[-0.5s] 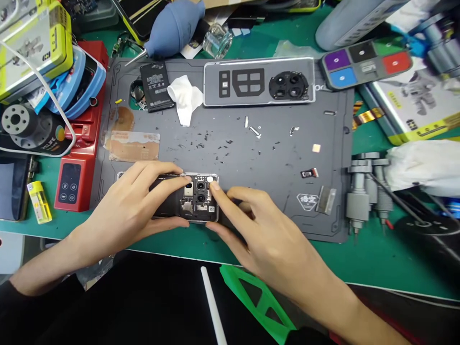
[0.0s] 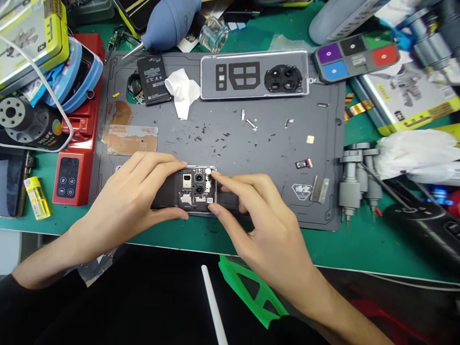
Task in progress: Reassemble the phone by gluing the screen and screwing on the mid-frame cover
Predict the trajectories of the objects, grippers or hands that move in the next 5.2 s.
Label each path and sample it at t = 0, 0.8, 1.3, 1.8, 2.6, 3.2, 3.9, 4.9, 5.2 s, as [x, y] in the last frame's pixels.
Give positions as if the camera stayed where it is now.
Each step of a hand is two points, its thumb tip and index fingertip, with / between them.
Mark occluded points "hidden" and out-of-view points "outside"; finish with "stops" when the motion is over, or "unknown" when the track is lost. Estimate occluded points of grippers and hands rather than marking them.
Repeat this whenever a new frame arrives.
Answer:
left hand: [188, 215]/[183, 166] [192, 212]/[187, 171] [190, 208]/[191, 173] [186, 206]/[189, 172] [182, 202]/[188, 173] [185, 206]/[190, 175] [185, 203]/[193, 175] [183, 211]/[196, 177] [183, 209]/[195, 174]
right hand: [216, 201]/[210, 176] [213, 203]/[220, 157] [211, 204]/[216, 160] [212, 206]/[217, 162] [216, 221]/[195, 218] [207, 215]/[196, 220] [211, 217]/[194, 211] [226, 215]/[214, 216] [229, 215]/[218, 214]

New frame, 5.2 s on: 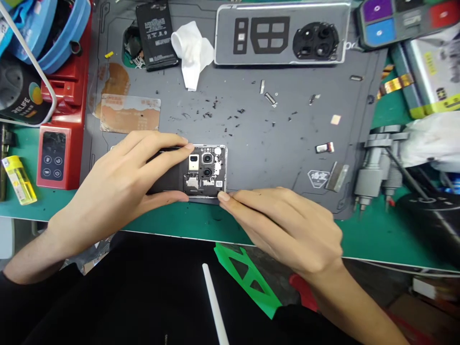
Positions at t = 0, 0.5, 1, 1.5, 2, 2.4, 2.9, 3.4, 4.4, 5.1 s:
left hand: [185, 196]/[202, 155] [187, 196]/[203, 151] [189, 195]/[205, 153] [187, 197]/[200, 150] [184, 193]/[193, 149] [184, 194]/[191, 148] [167, 198]/[175, 152] [177, 197]/[181, 152] [188, 196]/[183, 146] [185, 192]/[193, 145]
right hand: [234, 202]/[224, 201] [242, 199]/[229, 198] [234, 203]/[221, 203] [240, 211]/[218, 205] [241, 210]/[219, 203] [240, 204]/[224, 197] [221, 195]/[229, 187] [234, 161]/[220, 152] [226, 190]/[229, 151] [223, 191]/[229, 167]

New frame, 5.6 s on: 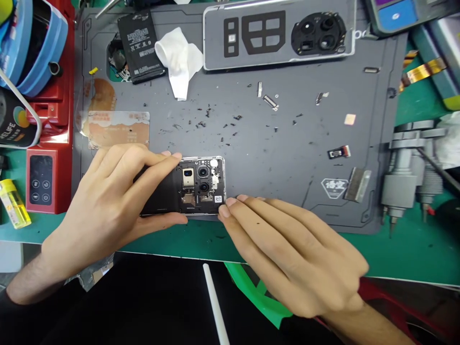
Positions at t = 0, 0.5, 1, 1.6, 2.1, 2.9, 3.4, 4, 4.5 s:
right hand: [230, 222]/[219, 223] [236, 220]/[217, 217] [232, 215]/[220, 216] [236, 215]/[223, 208] [237, 215]/[230, 207] [229, 219]/[226, 214] [228, 216]/[221, 213] [226, 213]/[220, 214] [223, 216]/[215, 215]

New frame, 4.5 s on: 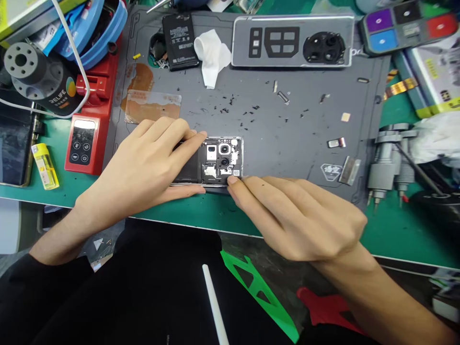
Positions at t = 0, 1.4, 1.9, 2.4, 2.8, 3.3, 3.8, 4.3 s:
left hand: [201, 189]/[210, 140] [206, 177]/[212, 130] [208, 178]/[219, 129] [207, 177]/[218, 127] [206, 177]/[216, 131] [207, 180]/[227, 127] [206, 177]/[223, 132] [202, 174]/[215, 133]
right hand: [239, 186]/[233, 183] [250, 203]/[244, 196] [248, 203]/[249, 190] [242, 204]/[248, 186] [247, 199]/[243, 183] [256, 198]/[243, 182] [252, 194]/[243, 181] [242, 172]/[242, 144]

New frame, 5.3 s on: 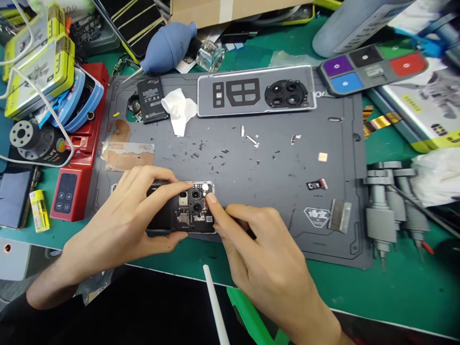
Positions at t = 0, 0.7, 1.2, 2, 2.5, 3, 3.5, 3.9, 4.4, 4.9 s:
left hand: [179, 223]/[190, 186] [183, 226]/[193, 189] [181, 231]/[188, 183] [161, 240]/[186, 239] [174, 226]/[177, 178] [192, 235]/[183, 179] [190, 235]/[181, 182] [186, 230]/[185, 181] [189, 232]/[188, 184] [187, 233]/[187, 188]
right hand: [227, 224]/[211, 199] [218, 222]/[216, 179] [214, 220]/[216, 173] [216, 220]/[211, 175] [217, 220]/[210, 178] [219, 221]/[209, 182] stops

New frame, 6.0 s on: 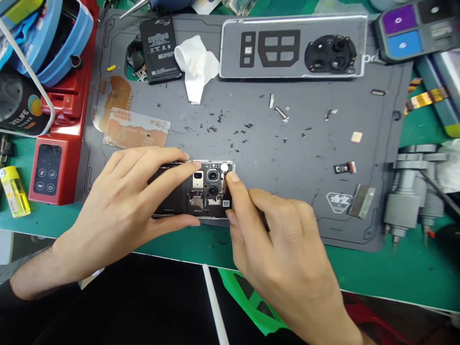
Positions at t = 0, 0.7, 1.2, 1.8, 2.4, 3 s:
left hand: [196, 219]/[198, 169] [196, 214]/[200, 169] [196, 218]/[199, 171] [188, 212]/[196, 168] [190, 213]/[195, 170] [184, 208]/[194, 166]
right hand: [237, 209]/[219, 174] [231, 208]/[230, 173] [228, 225]/[228, 215] [233, 222]/[219, 218] [219, 226]/[196, 218] [252, 213]/[238, 186]

